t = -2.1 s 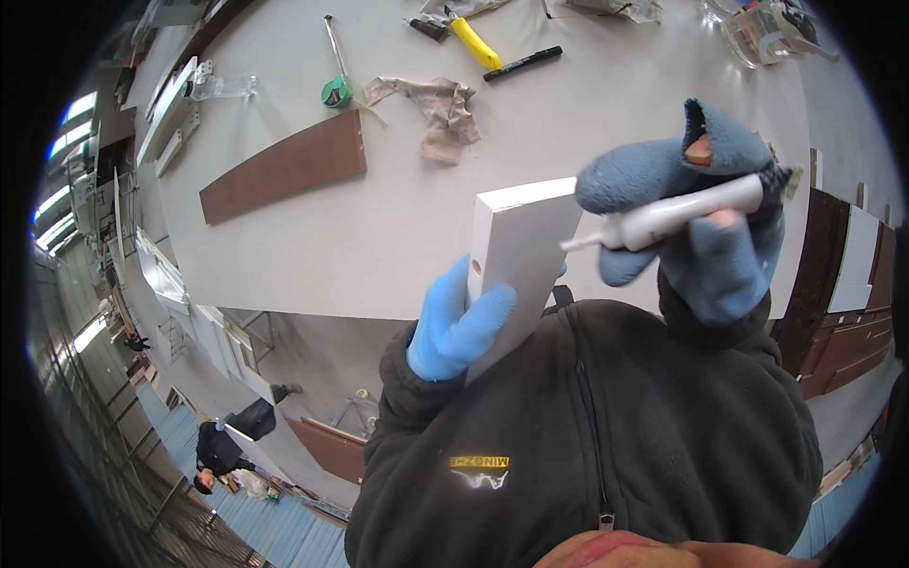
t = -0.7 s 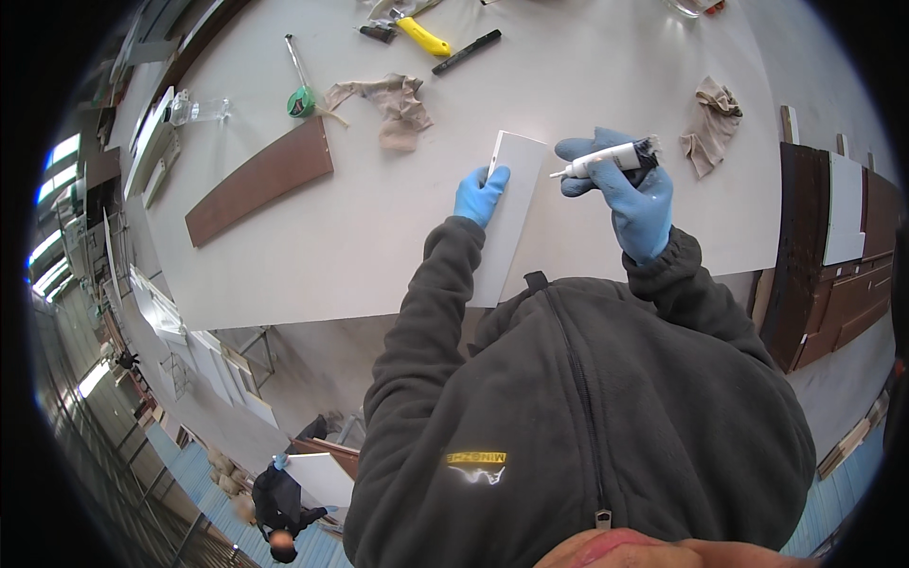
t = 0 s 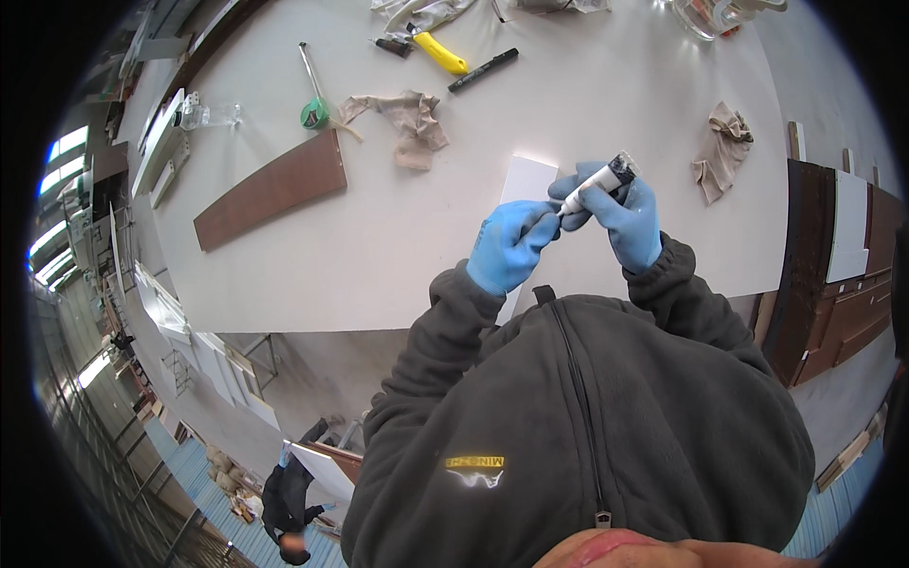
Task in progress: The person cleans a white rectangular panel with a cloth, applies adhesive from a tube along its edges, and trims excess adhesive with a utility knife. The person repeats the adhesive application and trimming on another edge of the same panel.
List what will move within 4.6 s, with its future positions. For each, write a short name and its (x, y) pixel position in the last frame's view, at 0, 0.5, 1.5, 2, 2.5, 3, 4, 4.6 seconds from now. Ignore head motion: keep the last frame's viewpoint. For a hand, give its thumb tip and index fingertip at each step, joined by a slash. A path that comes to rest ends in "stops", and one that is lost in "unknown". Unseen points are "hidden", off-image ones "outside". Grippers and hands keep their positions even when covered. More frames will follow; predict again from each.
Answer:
white rectangular panel: (524, 192) (524, 192) (529, 199) (503, 227) (518, 270) (519, 271) (516, 263) (516, 258)
white adhesive tube: (598, 183) (585, 160) (607, 142) (685, 193) (664, 286) (659, 291) (653, 274) (649, 264)
left hand: (554, 220)/(557, 218) (552, 197)/(558, 220) (553, 220)/(492, 172) (529, 249)/(509, 187) (556, 313)/(568, 254) (559, 312)/(566, 253) (554, 305)/(557, 243) (554, 299)/(555, 237)
right hand: (585, 187)/(568, 185) (586, 147)/(567, 155) (590, 144)/(590, 128) (639, 203)/(643, 135) (564, 257)/(553, 179) (554, 270)/(535, 192) (570, 276)/(551, 191) (581, 278)/(557, 191)

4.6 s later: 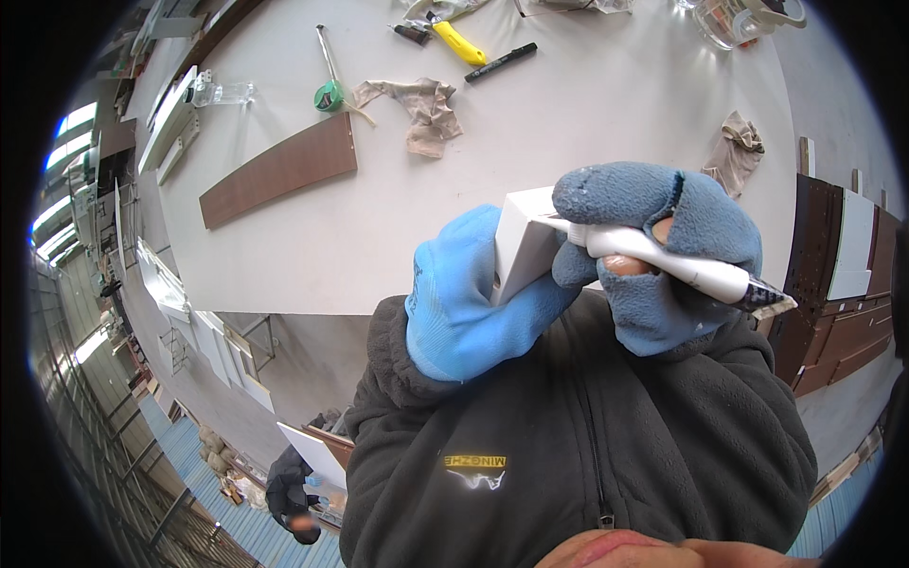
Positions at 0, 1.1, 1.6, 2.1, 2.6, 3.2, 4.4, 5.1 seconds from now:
white adhesive tube: (662, 258) (659, 246) (659, 242) (656, 237) (657, 239) (655, 232) stops
left hand: (564, 289)/(568, 229) (561, 286)/(568, 229) (558, 283)/(565, 225) (561, 277)/(566, 218) (561, 277)/(566, 218) (558, 276)/(566, 218) (559, 271)/(562, 213) (564, 272)/(565, 210)
right hand: (594, 269)/(577, 181) (578, 266)/(556, 181) (586, 265)/(564, 179) (585, 259)/(563, 174) (569, 242)/(543, 170) (579, 268)/(557, 179) (588, 256)/(572, 188) (579, 241)/(562, 176)

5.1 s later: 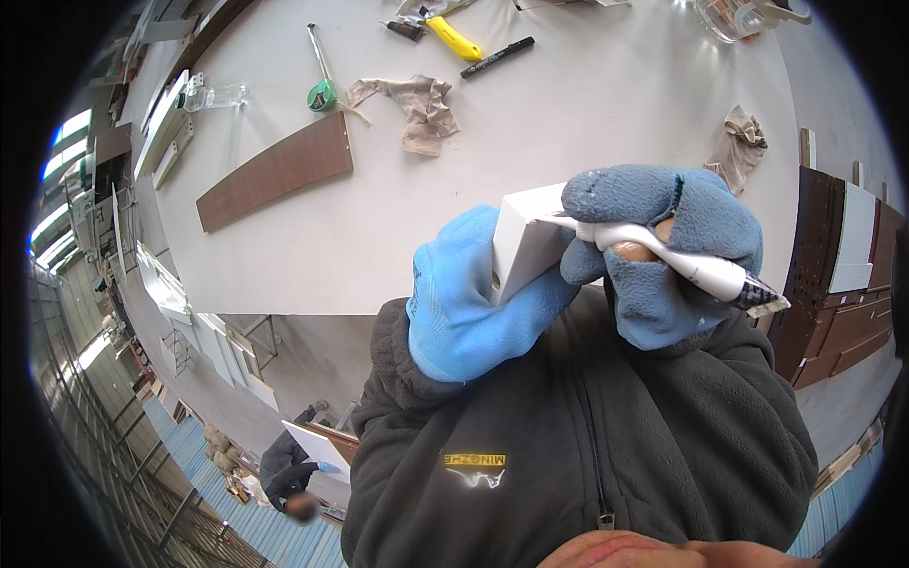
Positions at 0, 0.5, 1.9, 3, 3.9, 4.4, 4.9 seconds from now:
white adhesive tube: (663, 253) (663, 254) (670, 245) (673, 241) stops
right hand: (582, 261)/(565, 194) (585, 261)/(567, 197) (593, 249)/(580, 199) (597, 244)/(585, 193) (608, 239)/(597, 199) (601, 245)/(590, 190) (606, 228)/(595, 185)

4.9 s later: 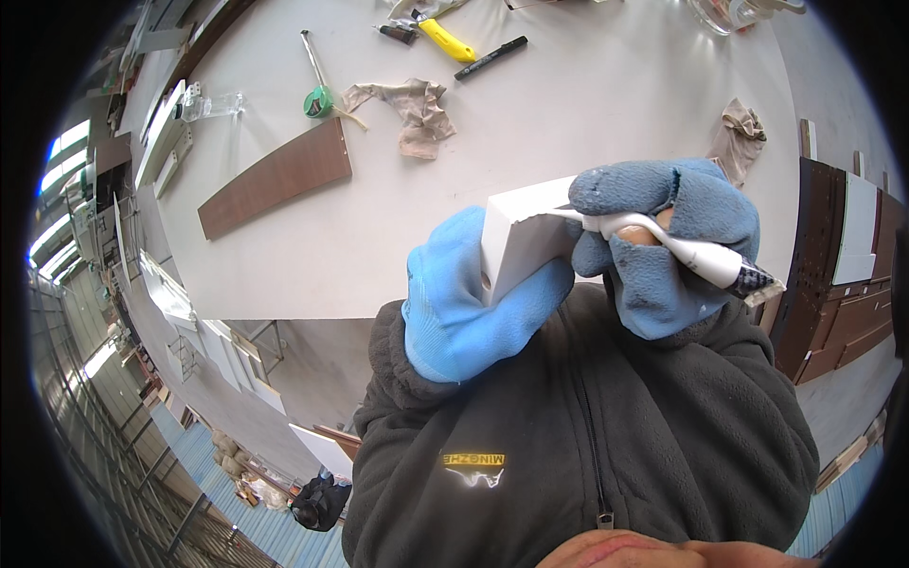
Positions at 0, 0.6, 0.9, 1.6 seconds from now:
white adhesive tube: (669, 241) (663, 259) (649, 262) (648, 259)
right hand: (594, 233)/(583, 189) (589, 263)/(581, 205) (572, 274)/(574, 208) (569, 273)/(574, 206)

